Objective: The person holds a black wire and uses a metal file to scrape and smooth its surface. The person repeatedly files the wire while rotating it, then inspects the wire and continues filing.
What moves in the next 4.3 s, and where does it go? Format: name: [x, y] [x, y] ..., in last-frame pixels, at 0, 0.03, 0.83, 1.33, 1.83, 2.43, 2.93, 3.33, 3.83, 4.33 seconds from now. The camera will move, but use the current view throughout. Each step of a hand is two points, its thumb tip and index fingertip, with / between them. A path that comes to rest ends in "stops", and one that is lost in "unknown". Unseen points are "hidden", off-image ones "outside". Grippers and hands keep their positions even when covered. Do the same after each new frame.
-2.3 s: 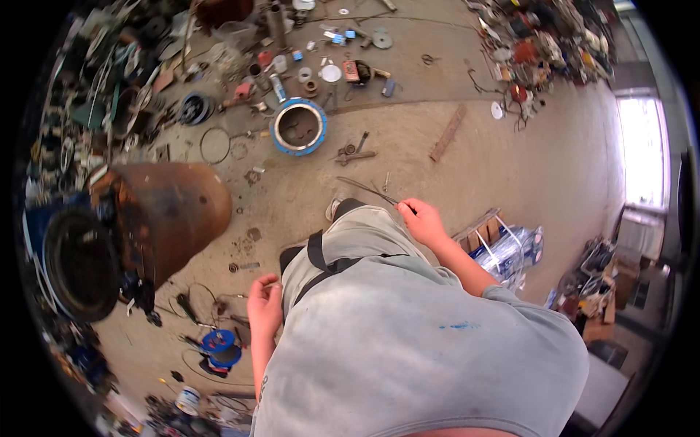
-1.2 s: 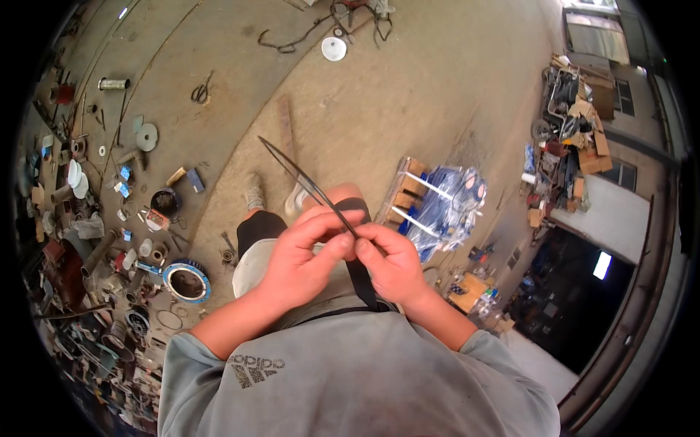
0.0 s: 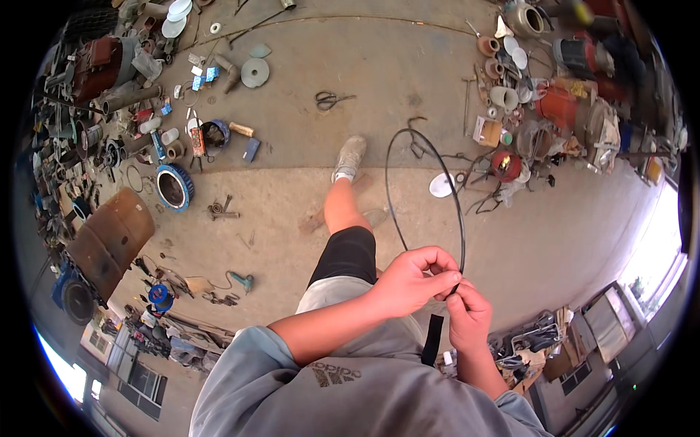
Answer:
black wire loop: [424, 205] [424, 199] [468, 206] [509, 331] [484, 379] [466, 356] [466, 244] [538, 154] [578, 115] [578, 127]
left hand: [455, 277]/[455, 275] [455, 275]/[456, 273] [481, 260]/[475, 279] [480, 360]/[483, 348] [477, 391]/[479, 384] [445, 372]/[454, 360] [461, 243]/[457, 242] [551, 148]/[543, 144] [598, 122]/[593, 116] [599, 127]/[590, 118]
right hand: [449, 296]/[442, 289] [449, 294]/[442, 286] [473, 304]/[461, 295] [466, 376]/[461, 362] [444, 399]/[445, 389] [473, 355]/[474, 341] [606, 217]/[607, 212] [605, 146]/[608, 147] [601, 137]/[606, 143] [599, 135]/[605, 143]

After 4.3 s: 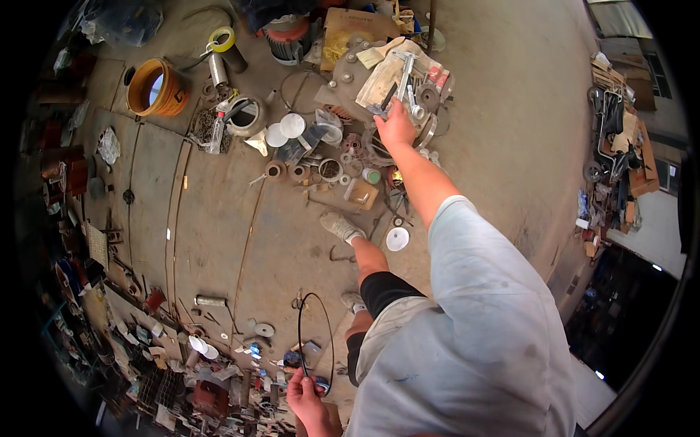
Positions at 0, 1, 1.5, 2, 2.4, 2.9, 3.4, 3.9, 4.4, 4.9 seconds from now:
black wire loop: [316, 343] [273, 418] outside outside outside outside outside outside outside outside
flat metal blade (file): [377, 110] [252, 241] outside outside outside outside outside outside outside outside
left hand: [307, 378]/[304, 371] outside outside outside outside outside outside outside outside outside
right hand: [378, 118]/[393, 102] [258, 244]/[247, 233] outside outside outside outside outside outside outside outside

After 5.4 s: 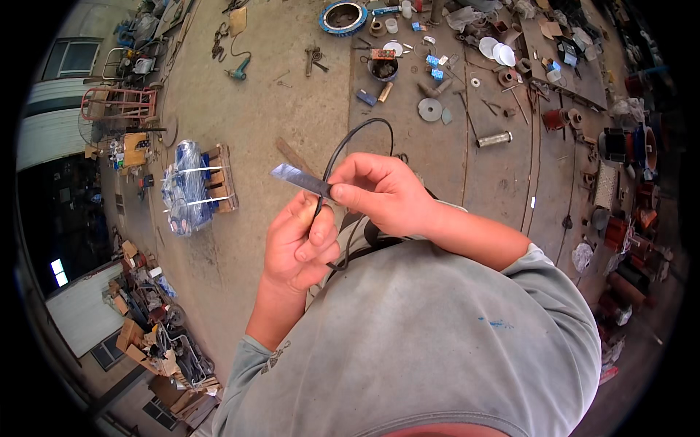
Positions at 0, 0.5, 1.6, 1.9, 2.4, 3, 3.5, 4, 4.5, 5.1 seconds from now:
black wire loop: [352, 192] [351, 195] [348, 136] [354, 133] [357, 126] [352, 123] [355, 129] stops
flat metal blade (file): [302, 180] [293, 192] [338, 115] [347, 115] [351, 104] [343, 108] [343, 115] stops
left hand: [307, 199]/[321, 193] [304, 199]/[320, 194] [342, 146]/[350, 147] [350, 141]/[354, 141] [354, 128]/[356, 130] [342, 130]/[346, 128] stops
right hand: [336, 192]/[335, 193] [330, 198]/[334, 199] [346, 123]/[344, 127] [353, 120]/[351, 124] [357, 109]/[354, 112] [352, 114]/[352, 115] [352, 119]/[353, 121] stops

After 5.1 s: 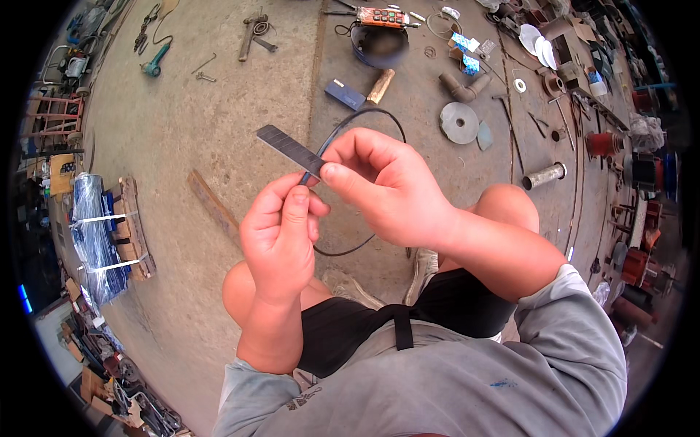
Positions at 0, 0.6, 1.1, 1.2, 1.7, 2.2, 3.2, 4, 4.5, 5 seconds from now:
black wire loop: [352, 181] [337, 182] [347, 191] [346, 191] [337, 184] [341, 188] [348, 185] [343, 189] [335, 189] [341, 187]
right hand: [332, 165]/[333, 168] [331, 166]/[332, 171] [331, 167]/[332, 172] [331, 167]/[332, 171] [326, 176]/[327, 179] [328, 171]/[330, 173] [327, 173]/[329, 174] [327, 174]/[328, 174] stops

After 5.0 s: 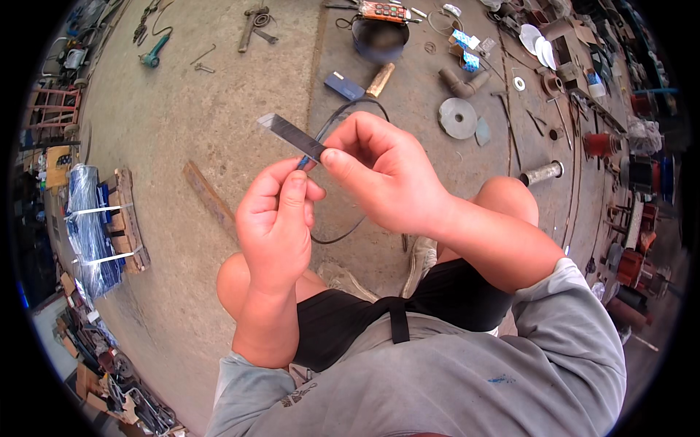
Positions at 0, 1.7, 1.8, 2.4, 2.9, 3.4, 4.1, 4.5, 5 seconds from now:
black wire loop: [343, 170] [351, 173] [351, 173] [347, 173] [336, 159] [344, 167] [334, 152] [347, 174] [341, 180]
flat metal blade (file): [293, 137] [295, 136] [290, 145] [308, 113] [309, 106] [312, 100] [322, 78] [321, 72] [310, 120]
left hand: [295, 175]/[305, 161] [300, 177]/[310, 164] [300, 176]/[310, 164] [296, 173]/[311, 162] [317, 173]/[311, 163] [281, 158]/[301, 167] [313, 175]/[313, 162] [307, 178]/[331, 172] [289, 170]/[316, 155]
right hand: [328, 161]/[332, 162] [331, 162]/[338, 164] [330, 163]/[336, 165] [338, 140]/[337, 146] [336, 128]/[325, 137] [339, 122]/[326, 133] [351, 98]/[336, 110] [350, 97]/[341, 108] [340, 135]/[338, 144]

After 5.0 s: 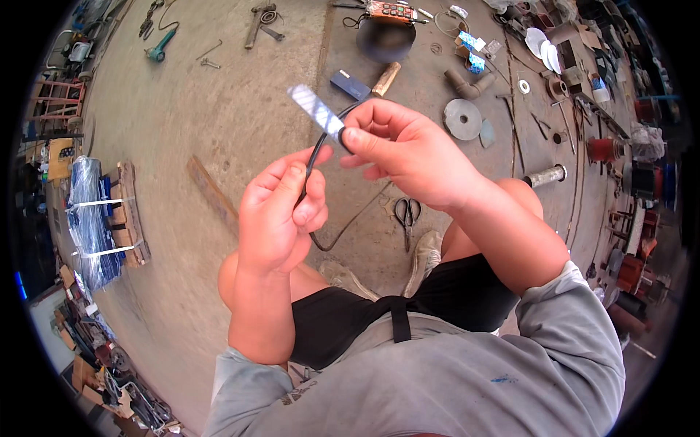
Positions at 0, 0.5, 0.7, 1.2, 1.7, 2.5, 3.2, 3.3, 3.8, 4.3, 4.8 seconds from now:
black wire loop: [348, 175] [337, 172] [347, 171] [328, 171] [330, 170] [340, 160] [358, 174] [350, 173] [358, 173] [345, 171] [358, 170]
flat metal blade (file): [318, 114] [296, 131] [291, 130] [303, 106] [297, 114] [311, 109] [306, 120] [305, 121] [307, 119] [302, 130] [305, 123]
left hand: [296, 164]/[323, 149] [299, 165]/[315, 132] [301, 167]/[312, 131] [300, 170]/[302, 129] [293, 165]/[301, 147] [303, 164]/[316, 148] stops
right hand: [349, 129]/[346, 138] [328, 147]/[330, 152] [324, 150]/[326, 155] [332, 133]/[328, 133] [331, 139]/[334, 133] [341, 132]/[333, 125] [338, 136]/[329, 131] [336, 137]/[327, 132] [336, 136]/[330, 130] [334, 144]/[326, 137] [335, 143]/[328, 134]

